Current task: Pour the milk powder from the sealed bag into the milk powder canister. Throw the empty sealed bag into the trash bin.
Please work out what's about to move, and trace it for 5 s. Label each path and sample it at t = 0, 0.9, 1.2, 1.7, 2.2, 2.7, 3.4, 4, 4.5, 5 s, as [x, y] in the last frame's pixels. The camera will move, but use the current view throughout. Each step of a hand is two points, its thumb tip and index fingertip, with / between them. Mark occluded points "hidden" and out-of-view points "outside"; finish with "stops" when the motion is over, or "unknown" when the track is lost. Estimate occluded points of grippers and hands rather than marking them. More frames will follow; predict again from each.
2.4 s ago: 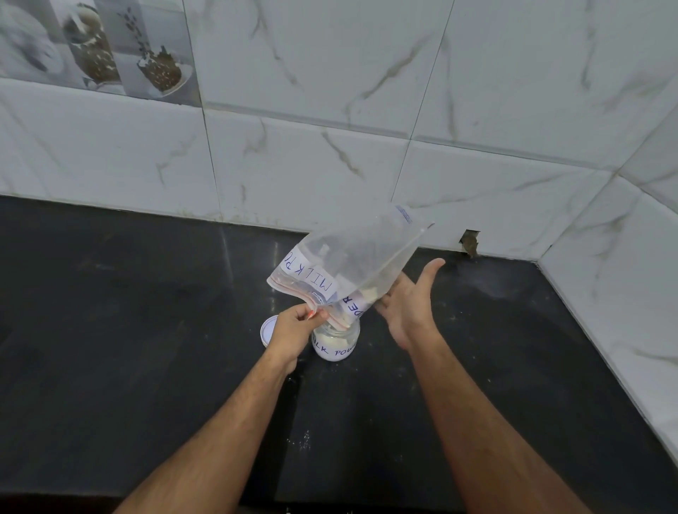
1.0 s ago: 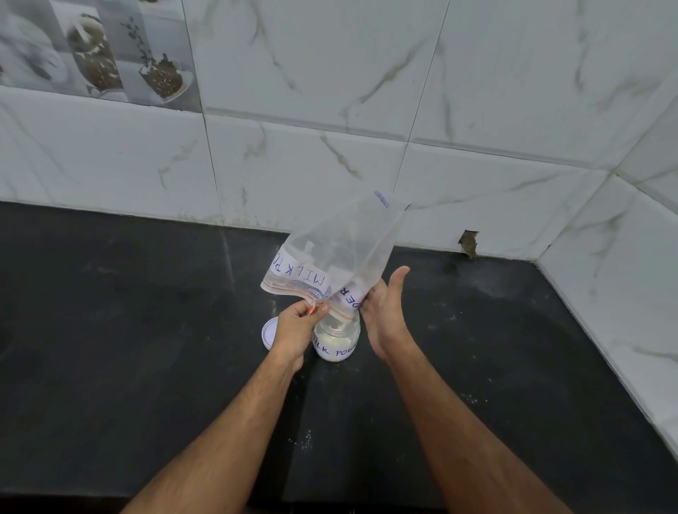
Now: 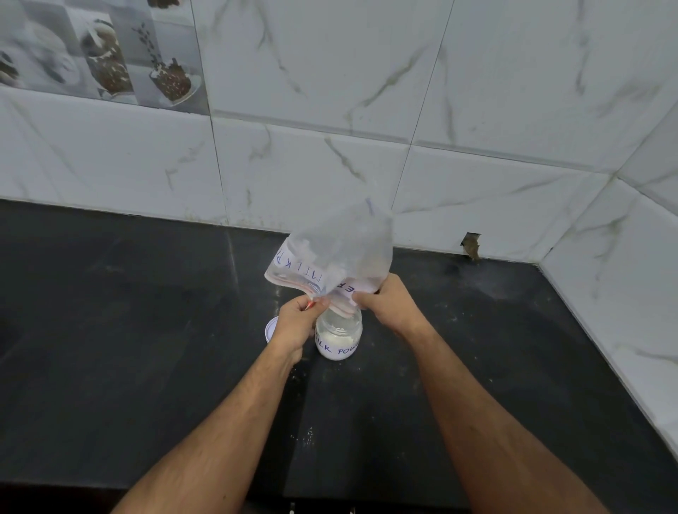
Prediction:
clear zip bag labeled milk powder: [337, 258] [348, 252] [352, 250] [377, 264] [406, 267] [435, 265] [459, 259] [465, 261] [467, 275] [512, 283]
left hand: [328, 300]/[332, 300] [331, 299]/[336, 297] [332, 295]/[336, 292] [352, 270]/[337, 285] [389, 229]/[363, 251] [395, 213]/[395, 214] [387, 208]/[382, 215] [430, 244]/[433, 239] [433, 249]/[438, 240] [460, 262]/[470, 252]
right hand: [354, 298]/[348, 283] [365, 294]/[365, 295] [362, 294]/[362, 292] [404, 272]/[433, 235] [425, 249]/[425, 258] [473, 230]/[469, 235] [533, 223]/[524, 234] [552, 230]/[544, 231] [520, 280]/[526, 250] [565, 297]/[567, 280]

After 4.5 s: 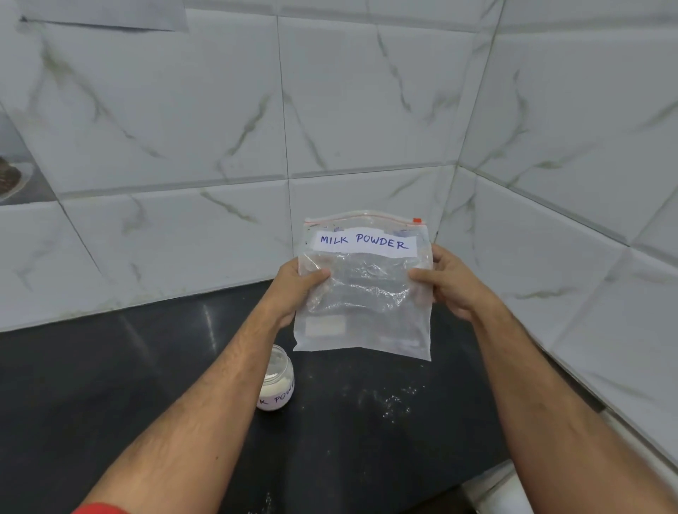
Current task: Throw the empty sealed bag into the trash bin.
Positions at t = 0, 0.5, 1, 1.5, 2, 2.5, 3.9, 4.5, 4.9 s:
clear zip bag labeled milk powder: [364, 286] [401, 281] [483, 364] [597, 461] outside outside outside outside outside
left hand: [329, 272]/[331, 262] [355, 276]/[361, 264] [421, 326]/[435, 335] [519, 411]/[537, 397] [574, 361]/[589, 402] outside outside outside outside
right hand: [405, 276]/[402, 249] [442, 279]/[438, 265] [535, 341]/[532, 331] outside outside/[658, 503] outside outside outside outside

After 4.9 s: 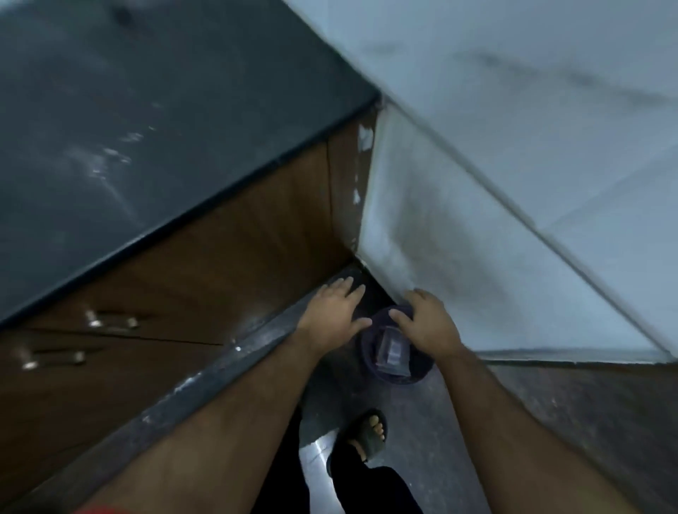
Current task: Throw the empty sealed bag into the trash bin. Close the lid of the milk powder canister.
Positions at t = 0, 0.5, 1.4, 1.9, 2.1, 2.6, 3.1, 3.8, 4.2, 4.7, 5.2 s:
left hand: [370, 315]/[361, 279] [252, 289]/[244, 237] outside outside outside outside outside outside outside outside outside
right hand: [392, 311]/[404, 295] [298, 256]/[307, 210] outside outside outside outside outside outside outside outside outside

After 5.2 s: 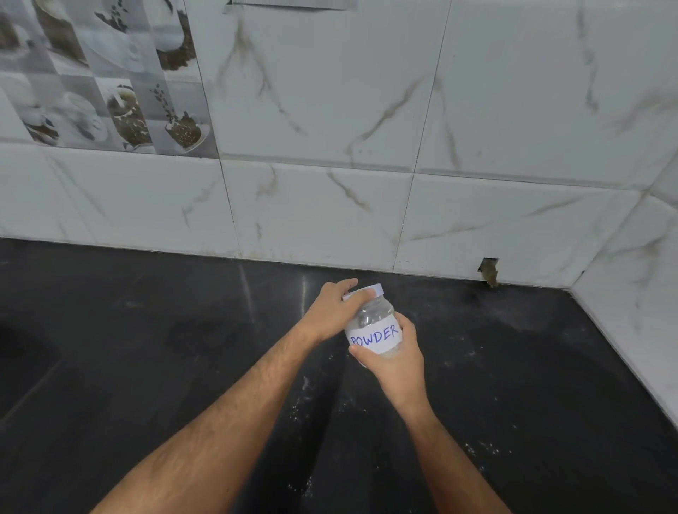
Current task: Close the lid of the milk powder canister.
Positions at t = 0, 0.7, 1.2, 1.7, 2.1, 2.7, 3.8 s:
clear jar labeled milk powder: [373, 324] [376, 319] [378, 318] [378, 317] [369, 318] [369, 321] [388, 349]
round white jar lid: [363, 293] [369, 289] [371, 288] [370, 288] [364, 287] [363, 287] [386, 315]
left hand: [371, 292]/[353, 290] [372, 283]/[365, 262] [359, 293]/[352, 266] [365, 296]/[347, 268] [378, 282]/[359, 258] [386, 282]/[358, 261] [356, 304]/[369, 311]
right hand: [349, 348]/[387, 313] [355, 342]/[392, 306] [355, 339]/[396, 306] [355, 339]/[395, 304] [344, 341]/[388, 303] [339, 346]/[384, 303] [368, 371]/[402, 328]

